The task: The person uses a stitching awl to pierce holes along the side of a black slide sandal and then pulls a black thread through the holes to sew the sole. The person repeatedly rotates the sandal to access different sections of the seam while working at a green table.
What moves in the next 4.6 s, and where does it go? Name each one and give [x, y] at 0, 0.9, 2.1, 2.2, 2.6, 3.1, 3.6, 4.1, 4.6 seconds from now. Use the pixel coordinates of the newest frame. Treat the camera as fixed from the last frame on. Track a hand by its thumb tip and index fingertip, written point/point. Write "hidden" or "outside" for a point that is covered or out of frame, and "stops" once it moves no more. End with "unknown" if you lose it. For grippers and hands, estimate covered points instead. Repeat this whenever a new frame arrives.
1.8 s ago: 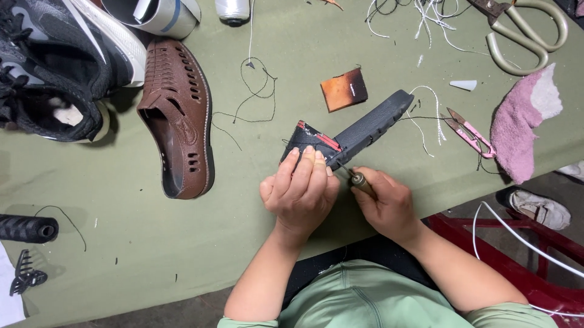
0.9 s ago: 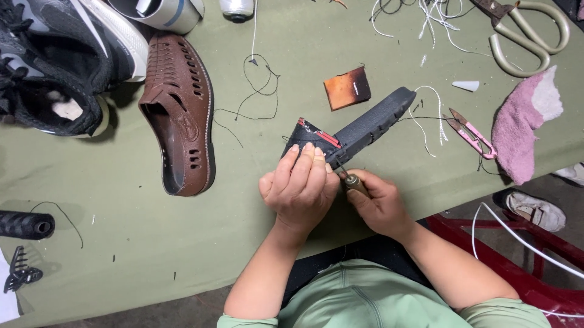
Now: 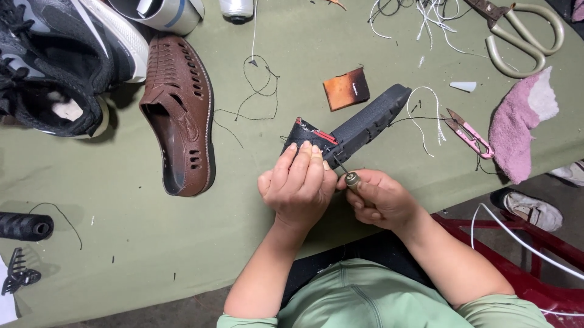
black slide sandal with red trim: [338, 138] [337, 140] [337, 141] [338, 140] [340, 143] [344, 148] [347, 153] stops
black sewing thread: [420, 118] [420, 118] [420, 118] [420, 118] [420, 118] [420, 118] [420, 118] [429, 121] [432, 126]
left hand: [320, 165]/[317, 150] [318, 165]/[317, 151] [319, 167]/[318, 152] [319, 166]/[318, 151] [322, 168]/[321, 154] [327, 172]/[323, 160] [320, 148]/[329, 132] [323, 152]/[319, 153] [333, 166]/[327, 166]
right hand: [356, 182]/[345, 188] [352, 183]/[342, 170] [357, 179]/[343, 183] [348, 176]/[345, 193] [347, 184]/[337, 180] [350, 181]/[343, 195] [351, 188]/[339, 184] stops

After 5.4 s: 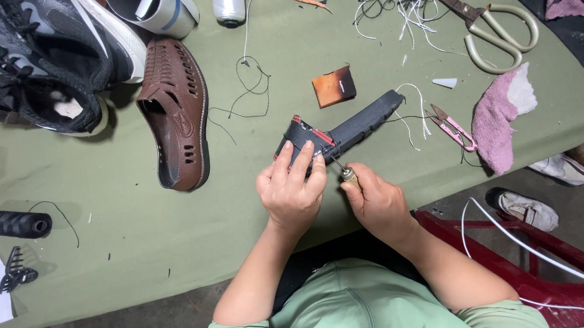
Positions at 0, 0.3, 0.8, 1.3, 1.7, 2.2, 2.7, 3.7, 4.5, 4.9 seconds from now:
black slide sandal with red trim: [334, 140] [335, 142] [336, 143] [336, 144] [336, 145] [319, 117] [327, 124] stops
wooden-handled stitching awl: [349, 175] [350, 178] [351, 182] [354, 183] [355, 184] [378, 193] [477, 157] [356, 159] [488, 211] [456, 221]
black sewing thread: [412, 117] [412, 117] [412, 117] [340, 127] [339, 126] [344, 154] [391, 149] [326, 160] [370, 169] [347, 192]
left hand: [317, 160]/[320, 162] [318, 156]/[318, 161] [316, 158]/[318, 163] [318, 163]/[315, 161] [319, 166]/[312, 162] [284, 143]/[270, 134] [290, 146]/[283, 137] [304, 152]/[293, 147] [297, 148]/[287, 145] [298, 147]/[288, 146]
right hand: [347, 184]/[349, 168] [349, 187]/[346, 176] [353, 192]/[350, 180] [354, 192]/[353, 180] [363, 187]/[346, 186] [376, 201]/[374, 188] [480, 147]/[468, 151] [336, 166]/[331, 168] [457, 220]/[453, 221] [425, 240]/[424, 239]

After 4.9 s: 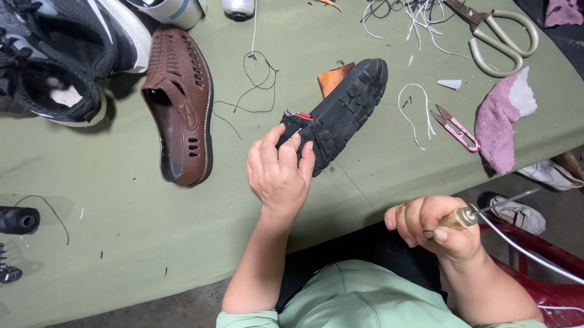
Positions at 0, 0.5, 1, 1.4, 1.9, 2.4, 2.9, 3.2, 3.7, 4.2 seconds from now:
black slide sandal with red trim: [336, 119] [337, 138] [335, 138] [338, 138] [339, 137] [349, 135] [345, 138] [344, 139] [346, 137] [348, 135]
wooden-handled stitching awl: [464, 217] [466, 139] [422, 120] stops
black sewing thread: [356, 187] [422, 128] [390, 124] [339, 162] [352, 171] [352, 168] [385, 150] stops
left hand: [306, 142]/[294, 141] [318, 163]/[311, 161] [322, 167]/[316, 162] [325, 166]/[319, 159] [326, 163]/[320, 159] [331, 145]/[333, 131] [328, 129]/[322, 135] [304, 123]/[306, 128] [332, 140]/[333, 135] [324, 140]/[324, 141]
right hand: [435, 235]/[431, 235] [452, 140]/[451, 132] [339, 160]/[341, 147] [344, 169]/[340, 171] [358, 170]/[359, 173] [354, 169]/[352, 172] [349, 168]/[346, 172] stops

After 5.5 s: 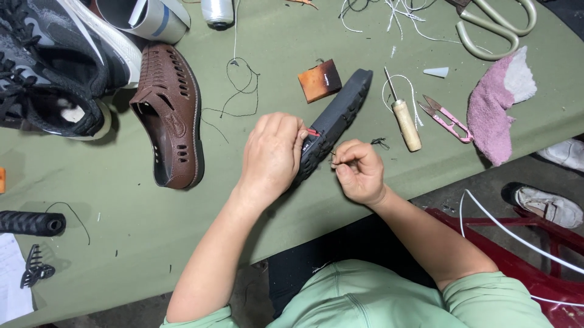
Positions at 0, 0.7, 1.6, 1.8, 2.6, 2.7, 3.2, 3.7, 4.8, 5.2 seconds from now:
black slide sandal with red trim: [318, 134] [318, 128] [312, 126] [320, 134] [323, 134] [323, 134] [310, 121] [301, 128] [315, 154] [312, 155]
black sewing thread: [333, 159] [320, 155] [320, 167] [326, 182] [331, 176] [335, 175] [363, 157] [362, 143] [345, 108] [345, 108]
orange and dark brown wax block: [319, 81] [319, 81] [319, 81] [319, 81] [319, 81] [319, 81] [319, 81] [319, 81] [320, 80] [248, 90]
left hand: [303, 131]/[299, 135] [289, 127]/[299, 123] [294, 151]/[280, 130] [310, 160]/[290, 131] [316, 168]/[290, 131] [316, 168]/[288, 131] [303, 156]/[265, 131] [281, 169]/[264, 135] [291, 175]/[280, 142] [302, 188]/[287, 164]
right hand: [338, 161]/[342, 160] [326, 159]/[320, 157] [340, 187]/[339, 190] [341, 193]/[332, 195] [356, 201]/[350, 206] [359, 194]/[351, 198] [448, 168]/[444, 171] [560, 133]/[540, 137] [352, 154]/[345, 127] [326, 151]/[318, 129]

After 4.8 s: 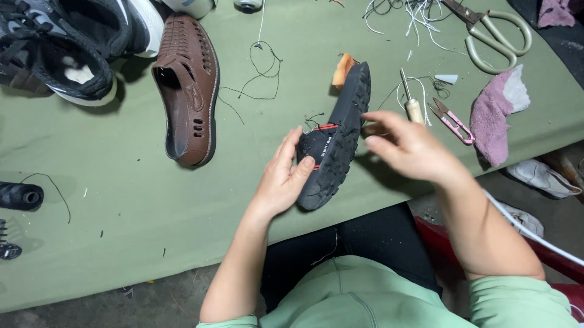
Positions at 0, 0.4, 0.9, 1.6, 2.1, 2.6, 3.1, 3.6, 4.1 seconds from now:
black sewing thread: [392, 93] [392, 93] [392, 93] [392, 93] [392, 93] [392, 93] [392, 93] [373, 94] [369, 99]
pink thread snips: [454, 122] [454, 122] [440, 110] [425, 151] [365, 174] stops
orange and dark brown wax block: [344, 71] [274, 72] stops
left hand: [311, 157]/[299, 127] [320, 172]/[305, 148] [323, 146]/[327, 135] [325, 134]/[325, 136] [318, 128]/[316, 135] [299, 134]/[300, 129] [324, 133]/[321, 132] [320, 137]/[320, 136] [313, 140]/[315, 137]
right hand: [369, 143]/[363, 118] [347, 137]/[339, 116] [436, 116]/[446, 97] [407, 158]/[404, 132] [349, 178]/[349, 146] stops

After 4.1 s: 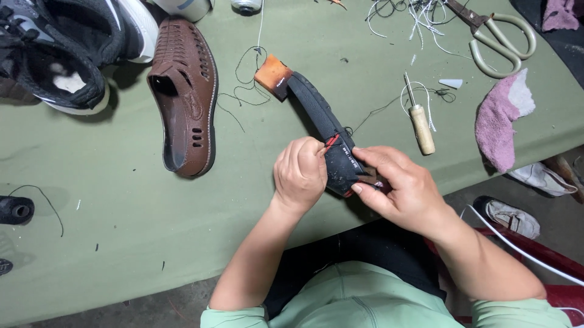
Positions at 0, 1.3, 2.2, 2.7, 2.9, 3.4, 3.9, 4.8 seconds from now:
black sewing thread: [379, 109] [329, 147] [308, 149] [307, 148] [300, 148] [328, 151] [359, 137] [365, 137]
pink thread snips: [374, 181] [358, 143] [356, 151] [359, 150] [360, 150] [393, 130] [382, 137] [400, 121]
left hand: [318, 150]/[319, 145] [324, 147]/[320, 122] [291, 143]/[299, 154] [259, 135]/[271, 150] [243, 136]/[255, 145] [325, 150]/[325, 146] [345, 158]/[332, 135] [347, 163]/[346, 126]
right hand: [356, 185]/[356, 153] [345, 146]/[338, 146] [334, 151]/[332, 150] [343, 148]/[343, 150] [345, 148]/[343, 150] [374, 123]/[360, 118] [365, 139]/[359, 121] [382, 128]/[379, 135]

